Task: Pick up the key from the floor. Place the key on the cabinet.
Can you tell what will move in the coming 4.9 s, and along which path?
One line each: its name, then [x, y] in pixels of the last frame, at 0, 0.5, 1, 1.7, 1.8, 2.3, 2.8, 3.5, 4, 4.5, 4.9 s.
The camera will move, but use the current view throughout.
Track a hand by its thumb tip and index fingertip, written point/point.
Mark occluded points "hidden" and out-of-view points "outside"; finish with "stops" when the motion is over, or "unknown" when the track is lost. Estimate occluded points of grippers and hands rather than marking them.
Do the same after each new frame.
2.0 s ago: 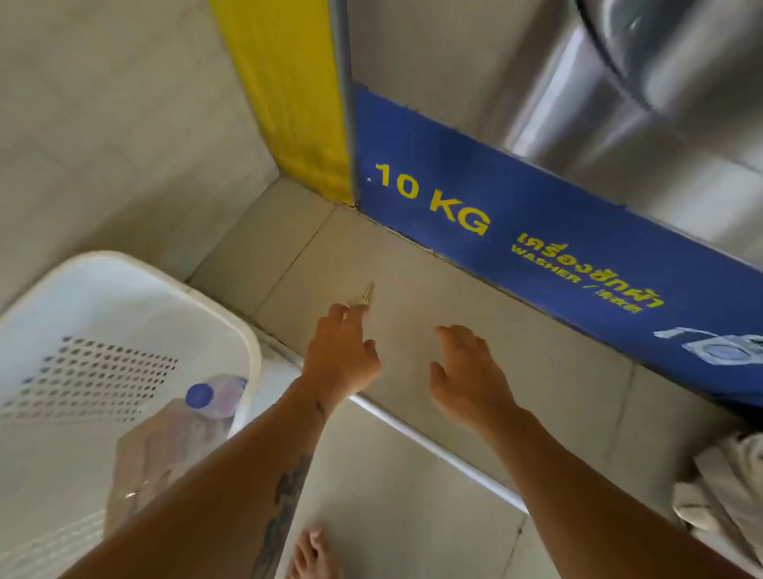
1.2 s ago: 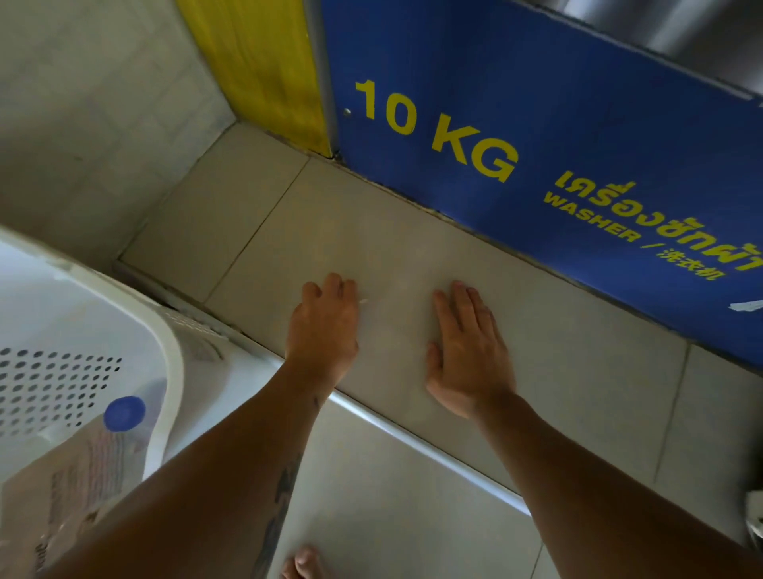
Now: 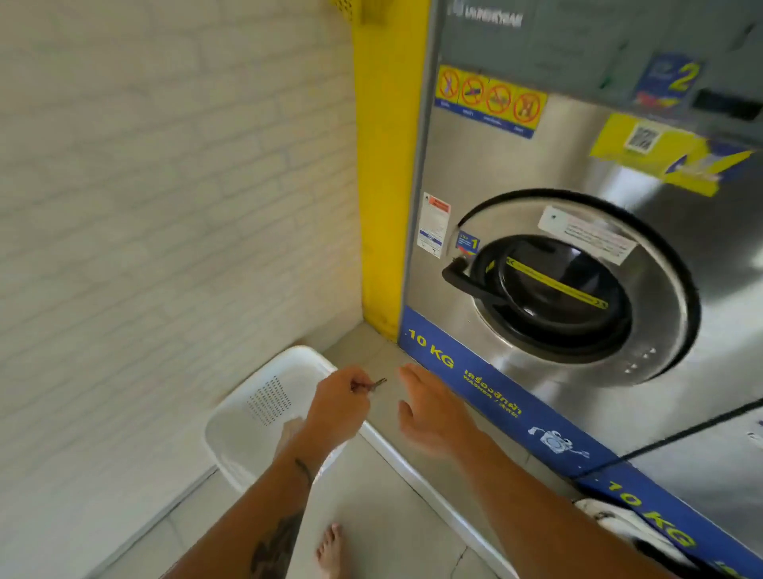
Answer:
small metal keys on a ring: [370, 386] outside hidden hidden hidden hidden hidden hidden hidden hidden hidden
left hand: [356, 388]/[372, 389] outside unknown
right hand: [404, 401]/[403, 367] outside/[3, 577] unknown

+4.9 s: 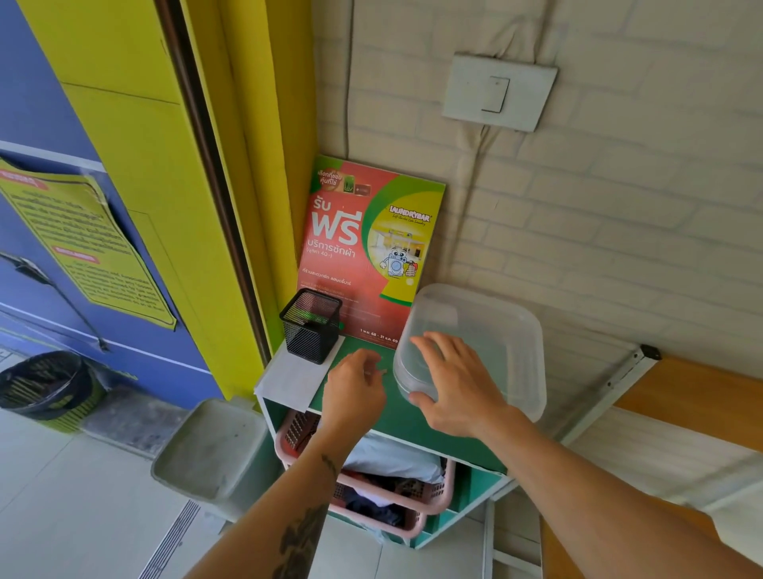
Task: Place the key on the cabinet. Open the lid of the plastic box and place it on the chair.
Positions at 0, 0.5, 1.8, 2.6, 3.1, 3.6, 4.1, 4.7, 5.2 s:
clear square plastic lid: [472, 349] [472, 349] [472, 349] [470, 344] [470, 346] [471, 344] [471, 346] [551, 358] [722, 487]
left hand: [376, 375]/[379, 361] [391, 379]/[397, 368] [398, 380]/[399, 370] [399, 338]/[403, 322] [436, 344]/[418, 306] [443, 340]/[422, 302] [446, 340]/[423, 301] [518, 360]/[497, 309] [728, 506]/[689, 440]
right hand: [410, 393]/[415, 340] [415, 394]/[428, 336] [424, 396]/[436, 355] [468, 351]/[485, 311] [501, 358]/[527, 331] [508, 352]/[530, 330] [510, 352]/[535, 331] [599, 378]/[623, 348] outside

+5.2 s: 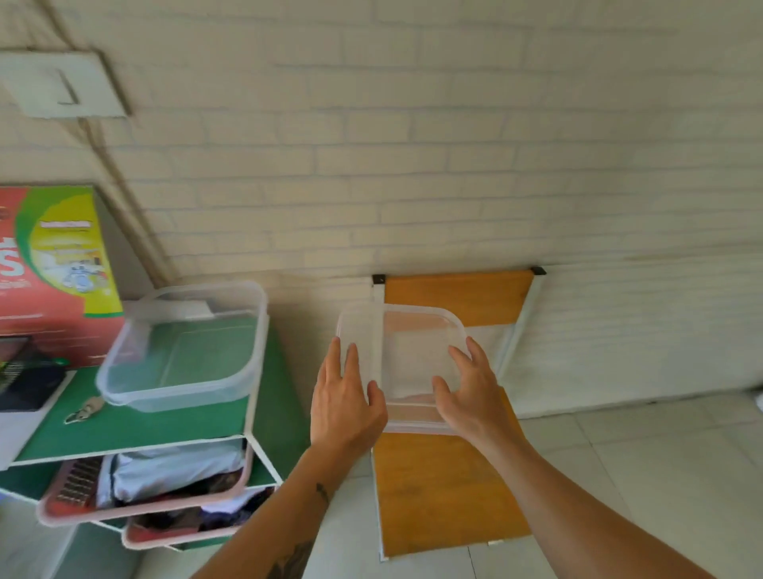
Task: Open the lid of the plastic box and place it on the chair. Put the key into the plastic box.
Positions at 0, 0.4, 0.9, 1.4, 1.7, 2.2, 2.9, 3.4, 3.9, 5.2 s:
small metal keys on a ring: [85, 411] [85, 411] [85, 411] [85, 411] [85, 411] [85, 411] [85, 411] [113, 389] [97, 374] [202, 354]
clear square plastic lid: [402, 367] [429, 426] [420, 456] stops
left hand: [379, 381]/[355, 341] [409, 438]/[393, 404] [402, 475]/[394, 438] [389, 453]/[390, 428] [364, 421]/[377, 407] [231, 384]/[253, 365] [70, 402]/[90, 372] [87, 416]/[108, 394] [72, 389]/[94, 372] [163, 341]/[187, 330]
right hand: [438, 376]/[455, 347] [453, 435]/[467, 409] [438, 469]/[450, 444] [435, 451]/[444, 427] [419, 420]/[420, 396] [310, 362]/[318, 329] [211, 344]/[232, 316] [218, 348]/[240, 323] [219, 344]/[239, 317] [219, 347]/[236, 322]

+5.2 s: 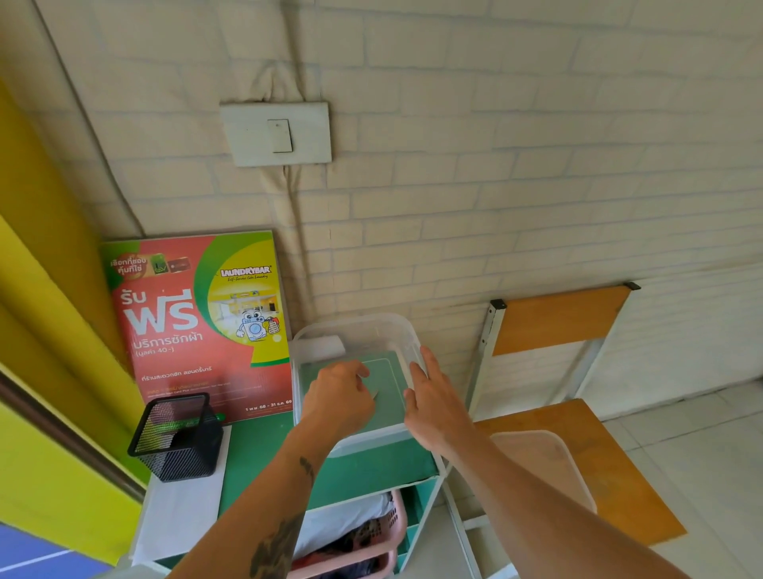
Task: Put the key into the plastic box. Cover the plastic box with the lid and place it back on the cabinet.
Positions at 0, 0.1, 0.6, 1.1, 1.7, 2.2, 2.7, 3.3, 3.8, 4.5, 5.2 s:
small metal keys on a ring: [373, 395] [371, 396] [368, 404] [365, 412] [365, 412] [365, 412] [365, 412] [365, 412] hidden hidden hidden
clear square plastic lid: [536, 480] [536, 480] [536, 480] [536, 480] [536, 480] [542, 478] [568, 410] [502, 338] [380, 357] [360, 372] [361, 374]
left hand: [357, 386]/[368, 372] [353, 385]/[365, 373] [417, 372]/[437, 364] [553, 428]/[558, 413] [534, 493]/[515, 465] [534, 498]/[511, 468] [554, 435]/[535, 404] [470, 363]/[450, 324] [328, 389]/[316, 339] [317, 407]/[302, 359] [334, 384]/[323, 349]
right hand: [406, 387]/[408, 360] [404, 388]/[407, 358] [478, 380]/[473, 355] [601, 442]/[588, 422] [572, 482]/[568, 458] [566, 486]/[573, 466] [607, 414]/[608, 396] [546, 347]/[552, 321] [413, 363]/[424, 340] [393, 369]/[403, 360] [395, 365]/[403, 337]

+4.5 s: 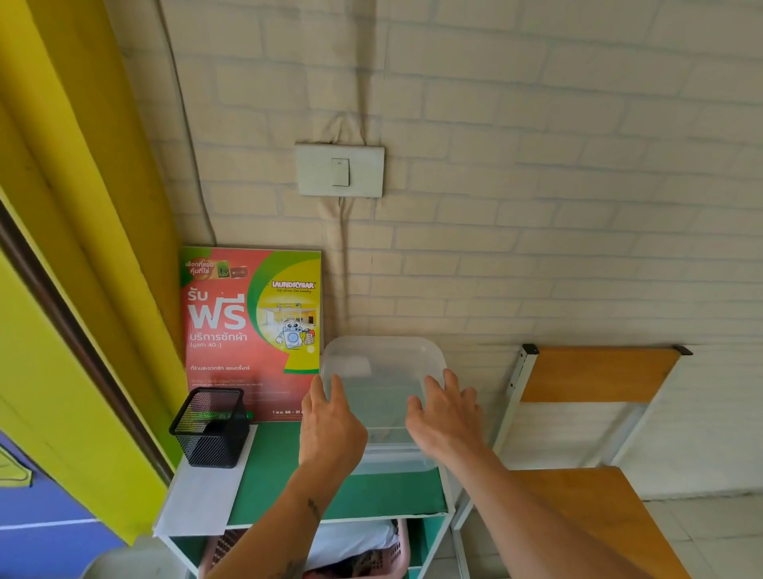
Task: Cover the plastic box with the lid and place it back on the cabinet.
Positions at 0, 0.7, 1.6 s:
left hand: [338, 419]/[330, 371] [356, 399]/[350, 365] [377, 396]/[366, 357]
right hand: [414, 395]/[425, 388] [417, 391]/[428, 366] [400, 385]/[415, 349]

